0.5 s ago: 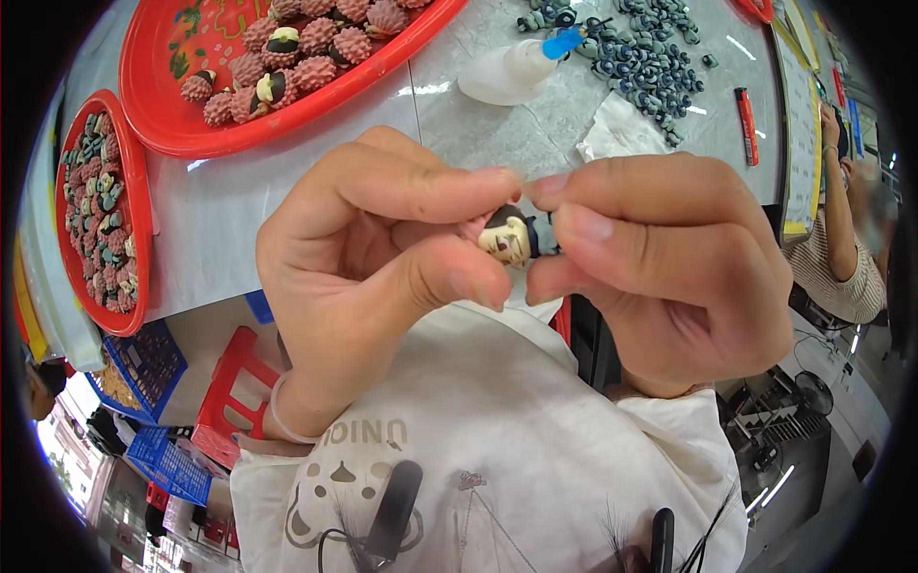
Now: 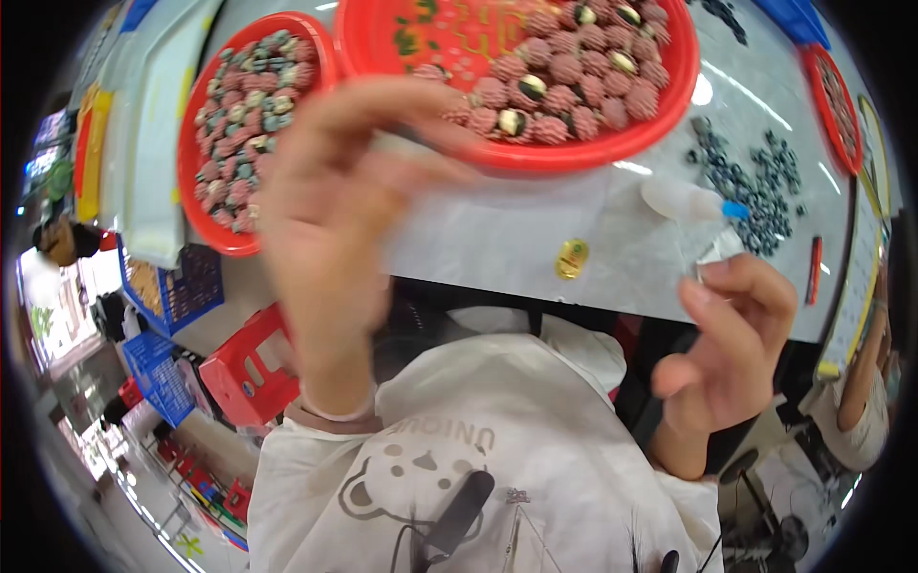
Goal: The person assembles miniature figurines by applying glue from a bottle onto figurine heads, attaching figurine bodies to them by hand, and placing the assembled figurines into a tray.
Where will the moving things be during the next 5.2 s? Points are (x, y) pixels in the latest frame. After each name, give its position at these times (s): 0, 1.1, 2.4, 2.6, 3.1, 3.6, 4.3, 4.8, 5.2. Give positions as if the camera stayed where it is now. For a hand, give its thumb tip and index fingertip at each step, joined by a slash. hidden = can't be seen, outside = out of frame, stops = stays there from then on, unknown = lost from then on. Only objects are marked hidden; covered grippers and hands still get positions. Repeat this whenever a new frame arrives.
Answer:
pink-haired figurine head: (427, 74) (427, 74) (632, 258) (632, 266) (622, 252) (625, 265) (624, 260) (621, 264) (642, 283)
glue bottle with blue nozzle: (684, 199) (684, 199) (787, 291) (773, 289) (766, 317) (695, 201) (688, 197) stops
left hand: (397, 149)/(406, 93) (330, 80)/(338, 50) (636, 275)/(633, 211) (641, 281)/(633, 218) (631, 272)/(623, 211) (622, 281)/(621, 222) (628, 278)/(618, 224) (625, 279)/(614, 223) (643, 296)/(636, 241)
right hand: (647, 388)/(684, 292) (732, 284)/(736, 268) (821, 331)/(807, 229) (809, 362)/(816, 250) (788, 382)/(829, 284) (668, 216)/(700, 178) (769, 220)/(773, 201) (780, 221)/(783, 203) (791, 288)/(788, 242)

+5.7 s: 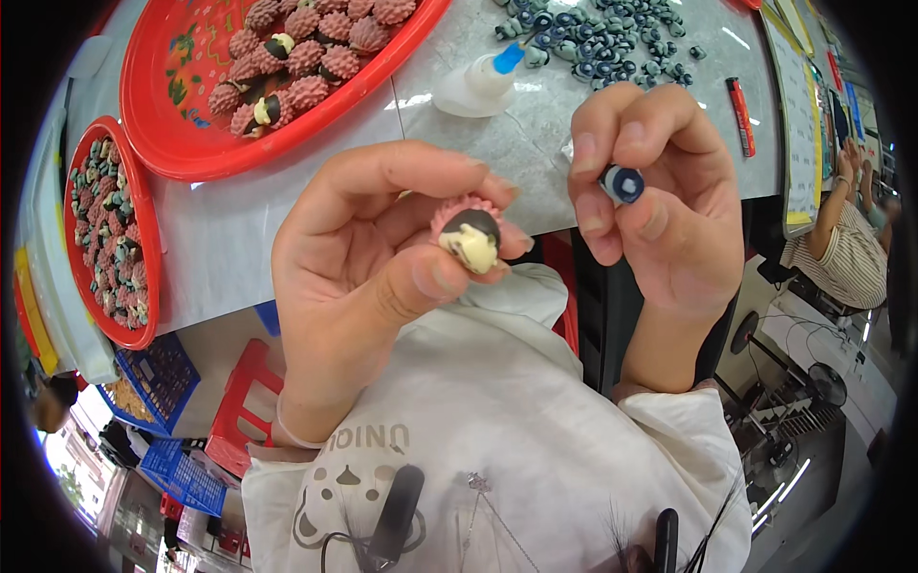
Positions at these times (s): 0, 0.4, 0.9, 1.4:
pink-haired figurine head: (468, 233) (461, 234) (416, 233) hidden
blue-grey figurine body: (621, 185) (518, 230) (444, 239) hidden
left hand: (462, 266)/(450, 156) (464, 272)/(435, 166) (427, 323)/(427, 179) (126, 264)/(120, 225)
right hand: (650, 210)/(613, 133) (523, 288)/(565, 204) (464, 326)/(489, 254) (527, 214)/(536, 159)

